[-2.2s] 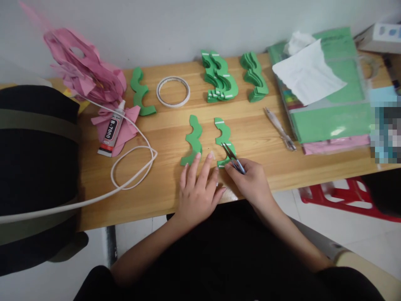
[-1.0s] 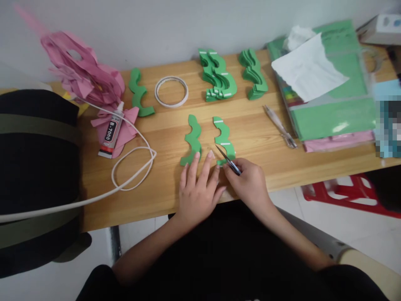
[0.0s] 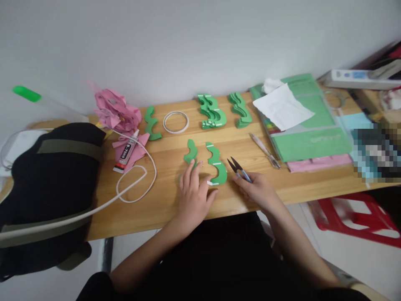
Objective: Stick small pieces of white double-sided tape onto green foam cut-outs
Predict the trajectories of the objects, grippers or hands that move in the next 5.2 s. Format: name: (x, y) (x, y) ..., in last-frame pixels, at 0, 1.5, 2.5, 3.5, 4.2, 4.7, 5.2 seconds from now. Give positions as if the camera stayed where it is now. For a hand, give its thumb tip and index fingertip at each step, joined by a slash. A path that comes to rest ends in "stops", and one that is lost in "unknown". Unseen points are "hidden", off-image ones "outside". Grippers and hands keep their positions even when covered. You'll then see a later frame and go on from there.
blue-handled thread snips: (241, 171) (227, 102) (217, 106) (215, 108) (218, 109) (221, 103) (247, 109)
green wavy foam cut-out: (216, 162) (213, 112) (208, 114) (208, 114) (209, 114) (210, 113) (211, 112)
small white tape piece: (209, 182) hidden hidden hidden hidden hidden (194, 114)
left hand: (213, 188)/(211, 180) (207, 132)/(203, 123) (211, 131)/(206, 124) (199, 115)/(198, 111) (205, 132)/(199, 126) (205, 130)/(203, 125) (214, 125)/(213, 113)
right hand: (231, 175)/(242, 186) (224, 111)/(232, 116) (211, 117)/(216, 120) (209, 117)/(213, 118) (211, 115)/(216, 120) (215, 109)/(219, 117) (235, 109)/(234, 123)

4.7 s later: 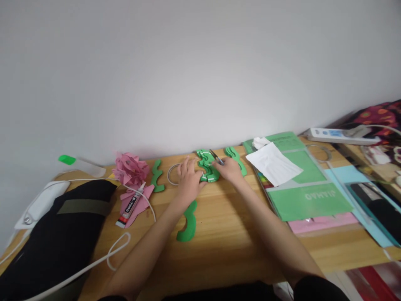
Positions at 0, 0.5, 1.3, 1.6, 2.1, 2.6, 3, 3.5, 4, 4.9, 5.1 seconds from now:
blue-handled thread snips: (217, 158) (238, 171) (224, 212) (219, 208) (216, 208) (223, 203) (211, 197) stops
green wavy foam cut-out: (189, 219) (189, 219) (191, 217) (190, 211) (201, 216) (205, 213) stops
narrow white tape piece: hidden hidden (209, 221) (208, 209) (212, 204) (215, 199) (203, 206) (205, 206) stops
small white tape piece: hidden (193, 178) (184, 230) (180, 222) (175, 226) (203, 234) (204, 235) (205, 236) hidden hidden hidden
left hand: (204, 182)/(203, 177) (209, 190)/(209, 176) (196, 239)/(192, 214) (182, 232)/(184, 213) (187, 234)/(182, 214) (200, 232)/(207, 220) stops
right hand: (213, 163)/(216, 169) (228, 172)/(228, 181) (212, 220)/(219, 224) (209, 216)/(212, 212) (209, 224)/(217, 198) (212, 212)/(219, 202) (203, 204)/(212, 209) (207, 204)/(214, 210) stops

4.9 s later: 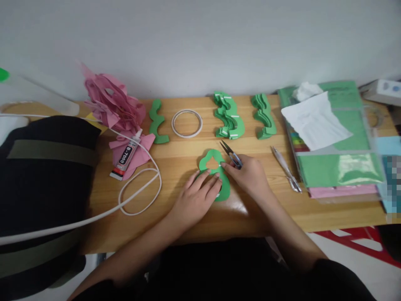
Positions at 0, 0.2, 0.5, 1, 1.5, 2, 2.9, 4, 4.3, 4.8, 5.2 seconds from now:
blue-handled thread snips: (232, 156) (229, 156) (232, 155) (226, 159) (228, 160) (228, 161) (225, 160) (223, 154) (224, 156) (227, 162) (231, 164)
green wavy foam cut-out: (216, 174) (216, 174) (216, 174) (216, 174) (216, 173) (215, 172) (216, 169) (216, 172) (223, 183) (231, 189) (232, 188)
left hand: (214, 191)/(219, 182) (214, 190)/(219, 182) (214, 191)/(219, 182) (215, 190)/(219, 182) (214, 190)/(220, 182) (215, 190)/(219, 182) (220, 186)/(223, 177) (217, 183)/(224, 177) (221, 195)/(227, 183) (224, 203)/(231, 185) (224, 204)/(231, 186)
right hand: (223, 163)/(232, 170) (220, 164)/(228, 170) (225, 158)/(228, 165) (221, 163)/(223, 165) (221, 164)/(224, 164) (223, 162)/(223, 164) (222, 163)/(223, 165) (225, 165)/(225, 167) (228, 165)/(225, 165) (227, 168)/(226, 171) (229, 170)/(227, 172)

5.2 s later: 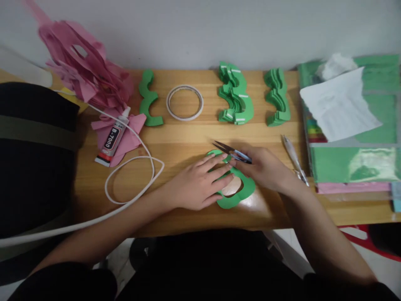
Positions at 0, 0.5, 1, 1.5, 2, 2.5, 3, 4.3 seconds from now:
blue-handled thread snips: (234, 153) (236, 149) (237, 150) (244, 146) (264, 138) (275, 190) (268, 231) hidden
green wavy foam cut-out: (233, 180) (232, 179) (233, 179) (233, 179) (226, 176) (226, 183) stops
small white tape piece: hidden hidden hidden hidden (218, 176) (218, 204) (234, 227) (266, 220)
left hand: (223, 197)/(231, 178) (223, 198)/(230, 178) (222, 197)/(230, 178) (223, 195)/(229, 178) (215, 178)/(232, 169) (235, 234)/(246, 195) (221, 219)/(231, 203) (266, 234)/(265, 237)
right hand: (230, 160)/(229, 162) (230, 158)/(233, 163) (233, 158)/(235, 161) (231, 157)/(242, 161) (250, 145)/(264, 161) (262, 201)/(252, 205) (244, 247)/(248, 244) unknown

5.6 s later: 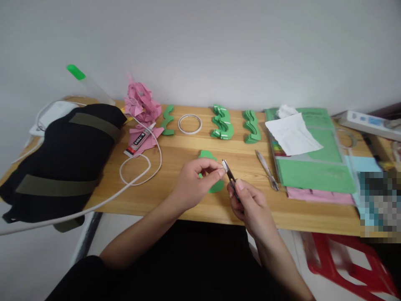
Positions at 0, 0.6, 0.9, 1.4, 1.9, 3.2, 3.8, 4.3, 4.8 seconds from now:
blue-handled thread snips: (232, 180) (234, 180) (233, 193) (231, 205) (241, 188) (230, 173) (225, 172) (250, 170) (237, 185)
small white tape piece: (224, 166) (224, 173) (207, 153) (216, 165) (208, 170) hidden hidden hidden (213, 187)
narrow white tape piece: hidden hidden (225, 182) (220, 196) (222, 193) (219, 179) stops
left hand: (225, 171)/(224, 176) (225, 178)/(221, 183) (212, 173)/(212, 161) (218, 192)/(218, 170) (216, 192)/(211, 175) (228, 223)/(227, 202) (227, 220)/(225, 201) (222, 211)/(225, 195) (208, 210)/(217, 194)
right hand: (237, 180)/(231, 198) (238, 183)/(235, 202) (236, 203)/(242, 215) (231, 213)/(240, 219) (228, 193)/(227, 195) (223, 178)/(225, 185) (220, 179)/(227, 185) (240, 175)/(243, 183) (224, 190)/(220, 193)

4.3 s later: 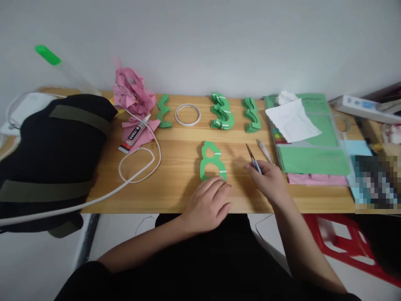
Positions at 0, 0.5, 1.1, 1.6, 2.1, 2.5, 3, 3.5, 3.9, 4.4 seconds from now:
blue-handled thread snips: (254, 160) (245, 175) (250, 184) (251, 166) (240, 158) (239, 155) (223, 137) (221, 138) (220, 140) (217, 142)
green wavy foam cut-out: (213, 162) (213, 162) (213, 162) (212, 164) (220, 162) (220, 163) (220, 162) (221, 163) stops
small white tape piece: hidden (221, 179) (230, 184) (241, 168) (229, 163) (223, 155) (215, 145) (215, 145) (215, 146) hidden
left hand: (229, 202)/(231, 186) (218, 203)/(225, 186) (223, 207)/(234, 191) (195, 169)/(202, 160) (213, 169)/(220, 156) (215, 172)/(217, 160) (217, 173)/(217, 160) stops
right hand: (244, 165)/(247, 173) (233, 182)/(227, 184) (231, 187)/(228, 188) (243, 169)/(244, 170) (234, 161)/(233, 155) (234, 157)/(231, 154) (219, 143)/(221, 149) (217, 144)/(219, 149) stops

